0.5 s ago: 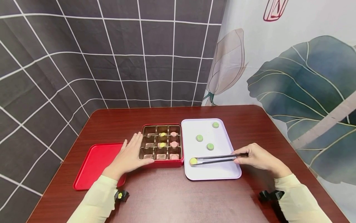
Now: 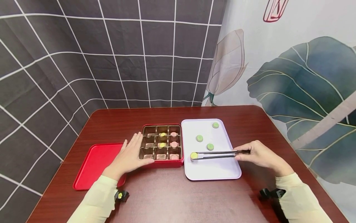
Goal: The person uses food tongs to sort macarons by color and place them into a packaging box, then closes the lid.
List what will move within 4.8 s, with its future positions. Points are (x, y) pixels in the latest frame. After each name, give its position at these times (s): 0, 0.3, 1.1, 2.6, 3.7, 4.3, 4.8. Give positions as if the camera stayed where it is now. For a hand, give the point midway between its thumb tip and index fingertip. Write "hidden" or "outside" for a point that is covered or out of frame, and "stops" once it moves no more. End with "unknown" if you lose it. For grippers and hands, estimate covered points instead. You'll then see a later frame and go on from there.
metal food tongs: (222, 154) (222, 151) (203, 144) (182, 145) (181, 146) (188, 142) (207, 131)
yellow macaron: (194, 155) (193, 152) (175, 146) (159, 153) (162, 157) stops
right hand: (237, 158) (238, 155) (219, 146) (196, 144) (195, 145) (203, 142) (223, 135)

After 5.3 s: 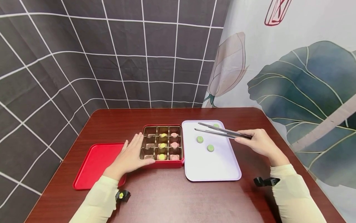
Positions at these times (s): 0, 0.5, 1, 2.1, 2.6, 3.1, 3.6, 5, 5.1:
metal food tongs: (224, 132) (236, 133) (240, 133) (237, 133) (236, 134) (236, 134) (234, 134) (213, 126) (210, 125)
green macaron: (216, 126) (216, 126) (216, 126) (216, 126) (215, 127) (214, 128) (213, 127) (188, 120) (186, 120)
right hand: (238, 138) (250, 139) (254, 140) (251, 139) (249, 140) (249, 140) (248, 140) (227, 131) (224, 130)

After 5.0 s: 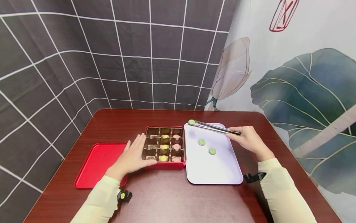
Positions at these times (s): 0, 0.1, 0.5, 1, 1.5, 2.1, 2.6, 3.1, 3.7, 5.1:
metal food tongs: (216, 128) (213, 128) (202, 128) (192, 129) (183, 130) (178, 130) (174, 130) (173, 129) (171, 129) (170, 129)
green macaron: (191, 122) (188, 122) (178, 123) (167, 127) (159, 129) (155, 130) (153, 132) (152, 132) (152, 134) (153, 136)
right hand: (229, 134) (227, 133) (216, 132) (205, 133) (196, 133) (190, 132) (186, 130) stops

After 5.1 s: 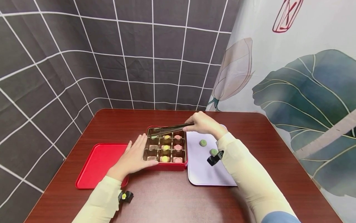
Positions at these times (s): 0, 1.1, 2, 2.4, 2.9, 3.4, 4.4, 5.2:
metal food tongs: (171, 129) (214, 135) (239, 151) (241, 157) (241, 158) (240, 157) (240, 158) (235, 151)
green macaron: (214, 152) (214, 152) (214, 152) (214, 152) (214, 152) (214, 151) (213, 151) (207, 145)
right hand: (186, 129) (228, 140) (256, 159) (258, 164) (257, 166) (257, 165) (255, 164) (250, 157)

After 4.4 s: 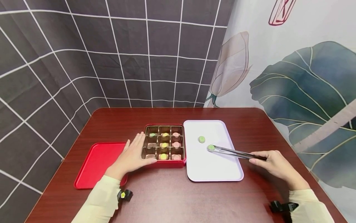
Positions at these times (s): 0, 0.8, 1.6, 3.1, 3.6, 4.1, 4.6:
metal food tongs: (238, 154) (233, 147) (214, 141) (178, 136) (174, 136) (173, 134) (171, 135)
green macaron: (211, 148) (205, 141) (186, 138) (154, 139) (151, 140) (151, 140) (150, 142)
right hand: (253, 159) (248, 153) (230, 146) (192, 139) (187, 137) (186, 135) (184, 135)

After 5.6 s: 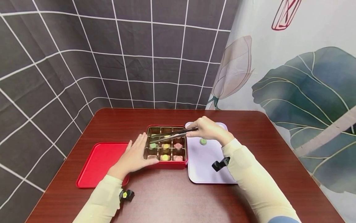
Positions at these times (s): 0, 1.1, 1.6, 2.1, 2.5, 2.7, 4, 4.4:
metal food tongs: (174, 134) (223, 139) (230, 142) (229, 144) (228, 144) (228, 144) (226, 142) (222, 140)
green macaron: (203, 142) (203, 142) (203, 142) (203, 142) (204, 141) (204, 141) (201, 139) (195, 137)
right hand: (190, 136) (237, 144) (245, 148) (244, 149) (242, 150) (242, 150) (241, 148) (236, 145)

